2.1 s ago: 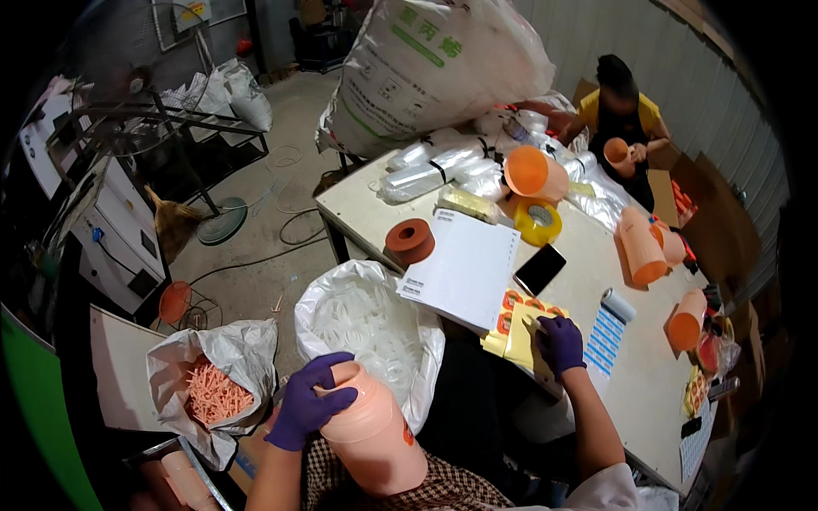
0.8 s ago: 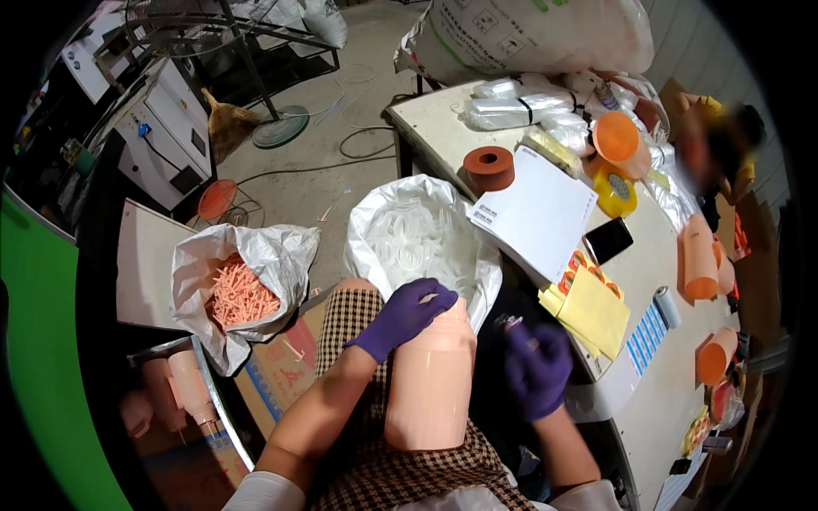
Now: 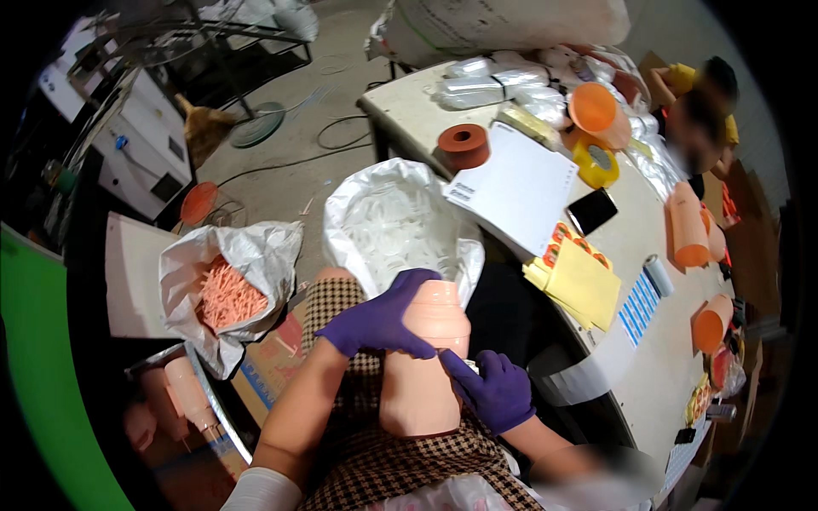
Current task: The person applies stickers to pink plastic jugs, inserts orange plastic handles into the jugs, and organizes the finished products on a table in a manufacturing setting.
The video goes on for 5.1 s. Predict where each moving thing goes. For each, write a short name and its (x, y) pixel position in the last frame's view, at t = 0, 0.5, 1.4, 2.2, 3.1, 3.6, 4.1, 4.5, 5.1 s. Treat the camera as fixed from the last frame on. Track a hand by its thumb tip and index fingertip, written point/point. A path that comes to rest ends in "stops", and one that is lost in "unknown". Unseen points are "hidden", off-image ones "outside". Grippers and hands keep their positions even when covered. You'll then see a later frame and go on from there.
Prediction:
pink plastic jug: (424, 360) (461, 363) (639, 193) stops
pink plastic jug: (188, 392) (188, 392) (188, 392) (181, 396) (215, 397) (265, 381) (258, 366) (159, 320) (266, 355)
small tape-wrapped knife: (470, 367) (616, 285) stops
empty yellow backing sheet: (583, 282) (583, 282) (621, 289) hidden hidden hidden hidden hidden hidden
small clear printed label: (436, 351) (487, 391) hidden hidden hidden hidden hidden hidden hidden
left hand: (429, 356)/(436, 277) (509, 377)/(533, 289) (406, 359)/(412, 349) (201, 419)/(207, 413) (242, 432)/(229, 411) (316, 396)/(296, 346) (298, 387)/(272, 348) (184, 339)/(101, 313) (311, 376)/(276, 323)
right hand: (460, 375)/(449, 349) (522, 350)/(527, 316) (603, 308)/(593, 312) (552, 324)/(549, 316) (530, 364)/(525, 344) (332, 403)/(307, 391) (309, 406)/(283, 397) (415, 304)/(401, 293) (314, 387)/(296, 367)

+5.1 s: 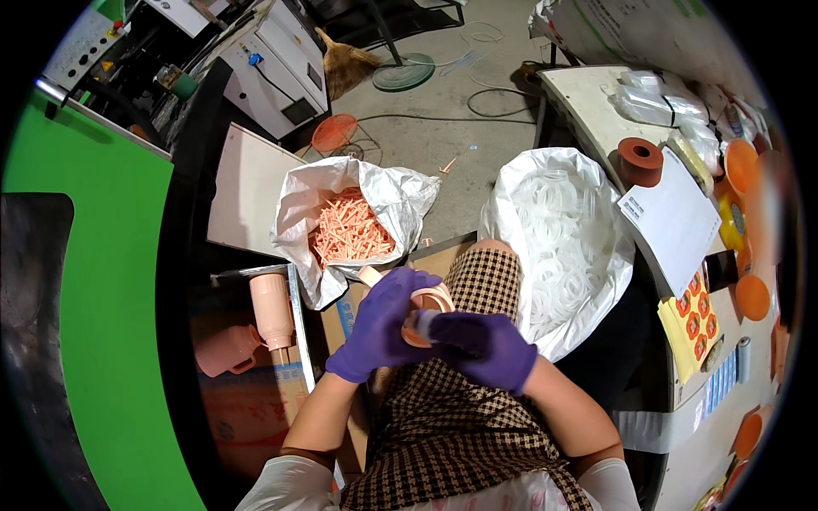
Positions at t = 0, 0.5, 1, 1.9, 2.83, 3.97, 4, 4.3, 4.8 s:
pink plastic jug: (415, 310) (409, 301) (477, 279) (546, 326) (550, 364) (534, 333) (534, 333) (529, 335) (523, 351)
small tape-wrapped knife: (713, 354) (713, 354) (713, 354) (713, 354) hidden hidden hidden hidden (561, 406)
orange flower sticker: (711, 326) (711, 326) (711, 326) (711, 326) (711, 326) (710, 343) (710, 343) (709, 349) (546, 373)
left hand: (441, 342)/(430, 279) (449, 343)/(452, 289) (462, 374)/(491, 374) (516, 399)/(542, 421) (535, 288)/(542, 282) (663, 350)/(685, 349) (665, 350)/(687, 349) (606, 264)/(619, 255) (558, 284)/(565, 271)
right hand: (445, 356)/(436, 330) (419, 333)/(422, 319) (616, 388)/(622, 376) (624, 317)/(626, 314) (615, 381)/(615, 366) (717, 337)/(719, 325) (726, 341)/(728, 328) (687, 374)/(700, 357) (539, 406)/(546, 388)

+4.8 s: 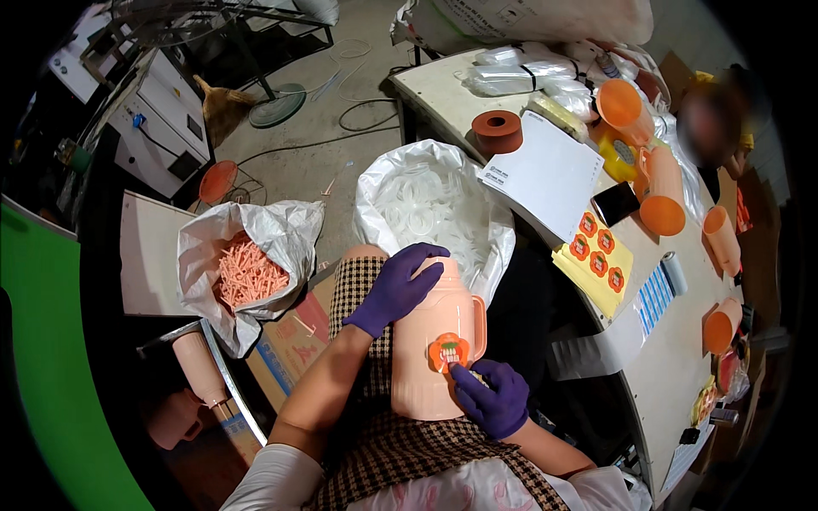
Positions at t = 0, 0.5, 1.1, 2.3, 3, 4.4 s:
pink plastic jug: (433, 340) (432, 338) (432, 330) (455, 338) (438, 340) hidden
small tape-wrapped knife: (477, 378) (492, 403) hidden (500, 344) (576, 322) hidden
orange flower sticker: (449, 353) (449, 352) (460, 358) hidden (480, 361) hidden
small clear printed label: hidden hidden (497, 175) (474, 326) (426, 332) hidden
left hand: (438, 268)/(443, 254) (433, 267)/(436, 252) (436, 259)/(438, 248) (471, 260)/(477, 249) (439, 255)/(446, 250) outside
right hand: (459, 384)/(455, 366) (483, 414)/(478, 363) (535, 133)/(537, 136) (487, 355)/(482, 335) (568, 326)/(584, 295) (490, 296)/(474, 277)

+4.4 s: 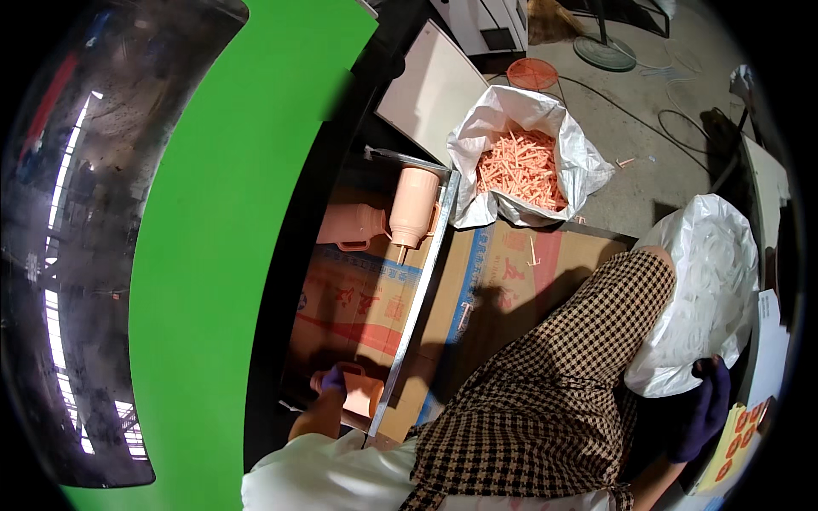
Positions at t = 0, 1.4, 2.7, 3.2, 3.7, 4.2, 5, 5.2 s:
pink plastic jug: (357, 391) (595, 297) (584, 278) (579, 278) (553, 287) (570, 250) (601, 255) (588, 253)
left hand: (358, 362)/(354, 360) (575, 274)/(573, 228) (571, 314)/(586, 247) (595, 297)/(595, 254) (589, 309)/(591, 275) (558, 268)/(557, 211) (578, 276)/(568, 205) (583, 280)/(572, 189)
right hand: (709, 390)/(715, 365) (646, 371)/(696, 298) (570, 322)/(578, 290) (572, 335)/(587, 299) (561, 322)/(577, 287) (544, 299)/(543, 263) (709, 309)/(711, 305) (682, 292)/(686, 279)

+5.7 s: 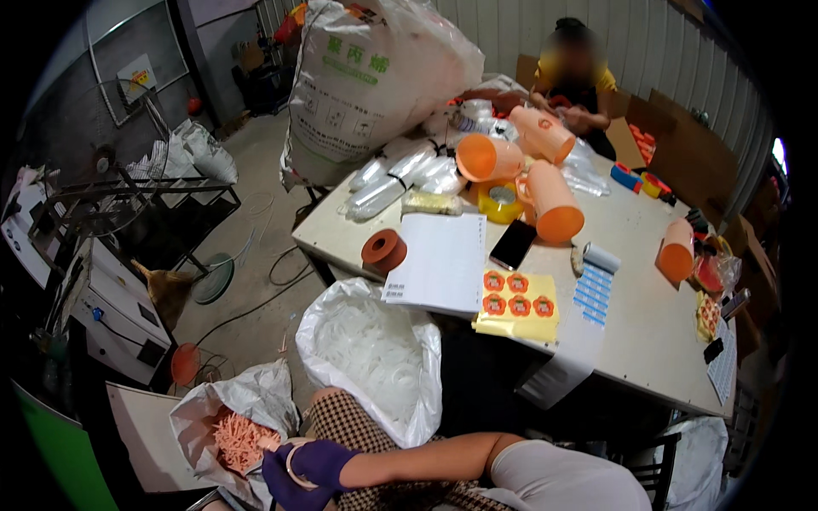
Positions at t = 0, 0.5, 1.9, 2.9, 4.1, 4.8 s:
pink plastic jug: (300, 466) (308, 456) (411, 418) (366, 425) (417, 429) (417, 429)
small tape-wrapped knife: (576, 261) (576, 261) (576, 261) (576, 261) (548, 302) hidden
orange flower sticker: (518, 282) (518, 282) (518, 282) (518, 282) (518, 282) (544, 253)
left hand: (333, 476)/(266, 448) (335, 477)/(273, 439) (425, 466)/(449, 458) (290, 387)/(290, 357) (532, 345)/(530, 317) (501, 334)/(507, 310)
right hand: (299, 478)/(294, 469) (299, 474)/(291, 471) (394, 361)/(397, 357) (438, 423)/(424, 413) (538, 314)/(537, 301) (562, 286)/(559, 263)

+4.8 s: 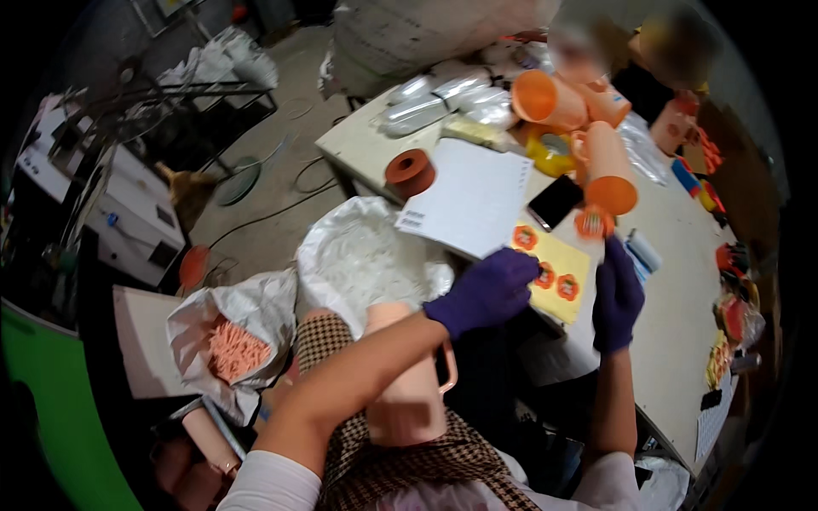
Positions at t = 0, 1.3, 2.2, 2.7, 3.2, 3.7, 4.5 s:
pink plastic jug: (404, 377) (411, 374) (391, 372) (399, 375) (400, 381) (401, 334) (411, 378)
orange flower sticker: (593, 224) (408, 380) hidden hidden hidden hidden hidden
left hand: (521, 297)/(534, 273) (408, 356)/(377, 305) (379, 305)/(384, 292) (387, 314)/(390, 302) (394, 316)/(394, 304) (381, 311)/(389, 301) (393, 308)/(400, 305)
right hand: (601, 268)/(606, 241) (457, 412)/(448, 384) (438, 235)/(441, 232) (432, 231)/(429, 223) (436, 227)/(432, 216) (427, 226)/(422, 219) (453, 230)/(452, 223)

